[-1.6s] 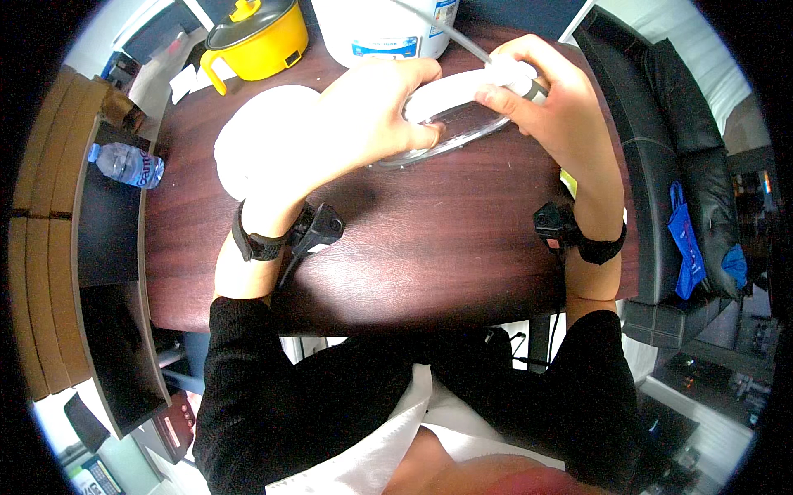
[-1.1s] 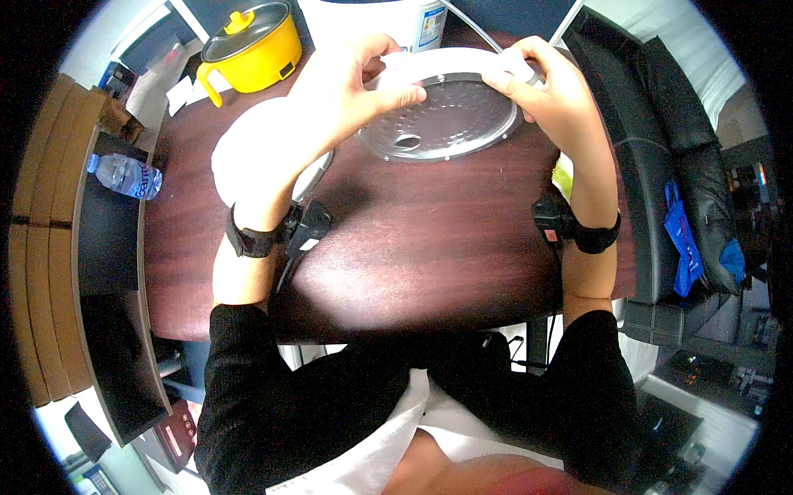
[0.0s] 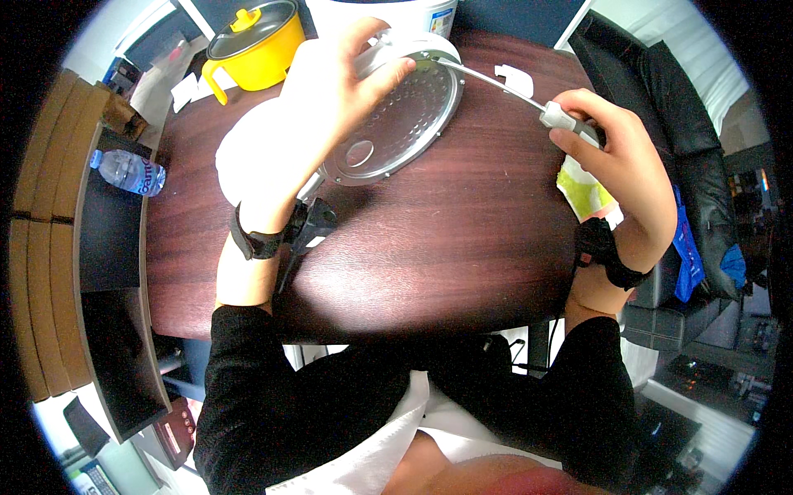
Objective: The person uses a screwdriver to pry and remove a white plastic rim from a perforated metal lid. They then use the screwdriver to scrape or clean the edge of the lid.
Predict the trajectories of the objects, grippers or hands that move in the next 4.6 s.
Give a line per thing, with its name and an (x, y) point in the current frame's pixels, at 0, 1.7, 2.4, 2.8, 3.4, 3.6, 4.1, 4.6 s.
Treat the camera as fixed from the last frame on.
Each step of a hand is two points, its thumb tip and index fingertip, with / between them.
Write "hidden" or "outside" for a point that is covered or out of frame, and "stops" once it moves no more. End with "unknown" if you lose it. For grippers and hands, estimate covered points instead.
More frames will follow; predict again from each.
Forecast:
screwdriver with gray and white handle: (545, 111) (542, 112) (545, 112) (555, 116) (507, 153) (494, 161) (533, 129) (518, 158)
left hand: (413, 67)/(383, 26) (416, 64)/(391, 31) (416, 64)/(391, 31) (421, 66)/(394, 31) (420, 66)/(396, 32) stops
right hand: (559, 135)/(558, 116) (556, 135)/(553, 116) (558, 135)/(555, 118) (561, 132)/(567, 113) (521, 158)/(495, 174) (516, 165)/(478, 187) (536, 148)/(544, 143) (533, 162)/(512, 187)

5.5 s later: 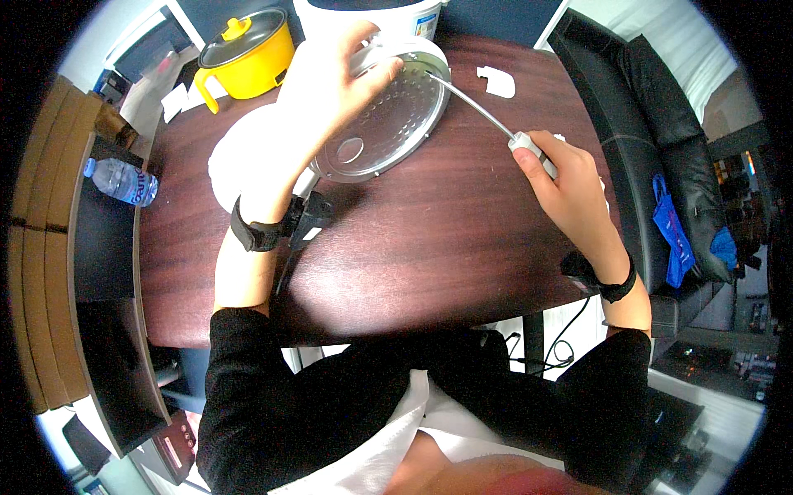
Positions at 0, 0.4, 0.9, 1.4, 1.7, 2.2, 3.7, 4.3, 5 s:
screwdriver with gray and white handle: (514, 136) (509, 127) (480, 147) (511, 127) (496, 140) (527, 119) (470, 157) (520, 114) (479, 154)
right hand: (516, 152)/(524, 147) (511, 141)/(520, 136) (494, 148)/(472, 174) (513, 141)/(524, 134) (505, 146)/(496, 164) (526, 133)/(541, 121) (478, 155)/(465, 189) (511, 129)/(534, 127) (488, 152)/(476, 185)

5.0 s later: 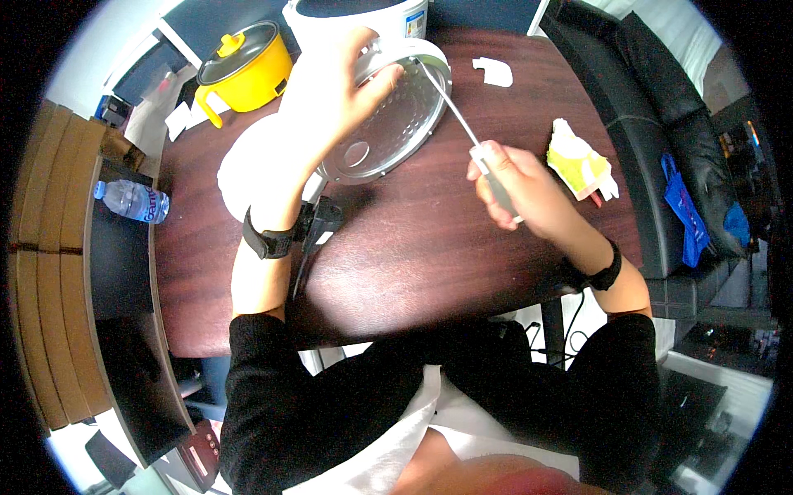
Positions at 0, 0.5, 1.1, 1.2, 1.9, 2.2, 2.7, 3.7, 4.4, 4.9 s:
perforated metal lid with white rim: (379, 111) (376, 113) (378, 110) (376, 111) (377, 112) (382, 112) (380, 112) (388, 107) (395, 109) (400, 104)
screwdriver with gray and white handle: (478, 145) (503, 114) (496, 126) (508, 112) (478, 144) (523, 111) (487, 141) (442, 46) (450, 52) (458, 51)
left hand: (399, 70)/(372, 38) (397, 70)/(370, 38) (398, 70)/(369, 35) (397, 71)/(368, 36) (397, 68)/(370, 37) (404, 73)/(379, 40) (401, 71)/(375, 41) (410, 83)/(385, 51) (398, 89)/(382, 51) (384, 82)/(367, 56)
right hand: (486, 142)/(478, 177) (501, 124)/(523, 134) (492, 135)/(507, 146) (503, 124)/(526, 128) (484, 139)/(477, 175) (514, 122)/(546, 127) (494, 138)/(488, 173) (419, 76)/(434, 55) (432, 79)/(441, 57) (444, 75)/(450, 52)

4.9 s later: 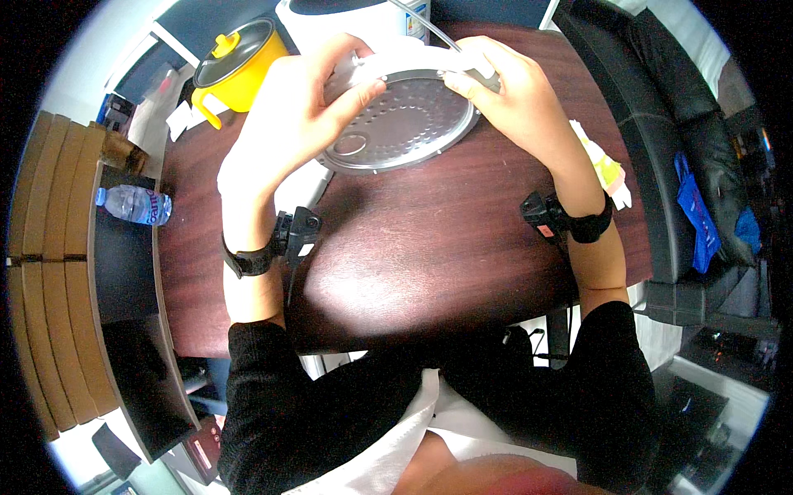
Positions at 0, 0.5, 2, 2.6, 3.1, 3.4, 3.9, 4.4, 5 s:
perforated metal lid with white rim: (398, 113) (407, 108) (364, 122) (365, 122) (368, 123) (365, 122) (365, 121) (364, 122) (361, 126)
screwdriver with gray and white handle: (463, 52) (486, 51) (508, 106) (505, 99) (501, 110) (504, 106) (507, 105) (507, 108) (462, 155)
left hand: (379, 90)/(361, 60) (372, 100)/(353, 72) (369, 76)/(350, 46) (374, 75)/(353, 44) (378, 87)/(360, 49) (374, 78)/(352, 46) (375, 79)/(355, 48) (377, 76)/(355, 49) (379, 71)/(356, 60)
right hand: (448, 80)/(455, 53) (475, 78)/(478, 66) (520, 129)/(519, 104) (519, 124)/(518, 98) (514, 133)/(515, 108) (519, 131)/(520, 105) (519, 127)/(520, 102) (516, 129)/(518, 106) (478, 155)/(444, 190)

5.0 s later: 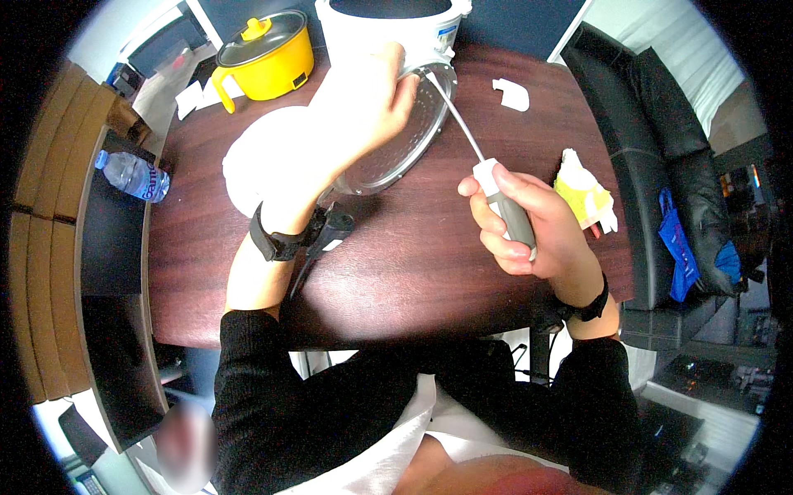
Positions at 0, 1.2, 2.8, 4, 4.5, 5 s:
screwdriver with gray and white handle: (482, 161) (514, 158) (510, 146) (486, 162) (518, 130) (495, 150)
left hand: (414, 77)/(394, 63) (423, 93)/(410, 60) (418, 79)/(399, 61) (415, 78)/(393, 68) (416, 82)/(398, 60) (417, 81)/(400, 57)
right hand: (497, 163)/(462, 191) (511, 169)/(523, 175) (505, 162)/(519, 162) (498, 158)/(477, 188) (511, 148)/(525, 135) (495, 161)/(492, 174)

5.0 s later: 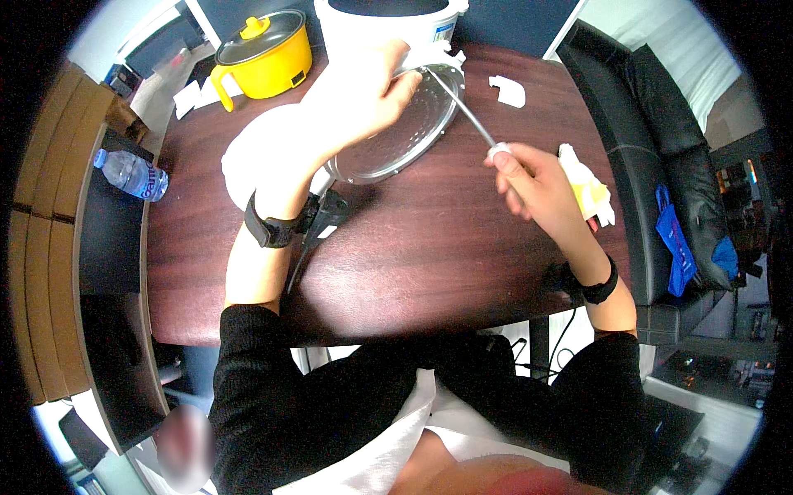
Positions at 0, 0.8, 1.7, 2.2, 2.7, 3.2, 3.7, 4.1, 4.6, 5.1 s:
screwdriver with gray and white handle: (494, 145) (509, 137) (518, 125) (479, 152) (520, 120) (481, 144) (516, 131) (508, 125) (486, 145) (522, 121)
right hand: (495, 155)/(492, 169) (506, 151)/(515, 146) (509, 143)/(531, 126) (487, 149)/(468, 174) (513, 138)/(533, 122) (482, 151)/(473, 165) (511, 146)/(524, 134) (502, 139)/(510, 126) (483, 153)/(478, 159) (513, 137)/(535, 126)

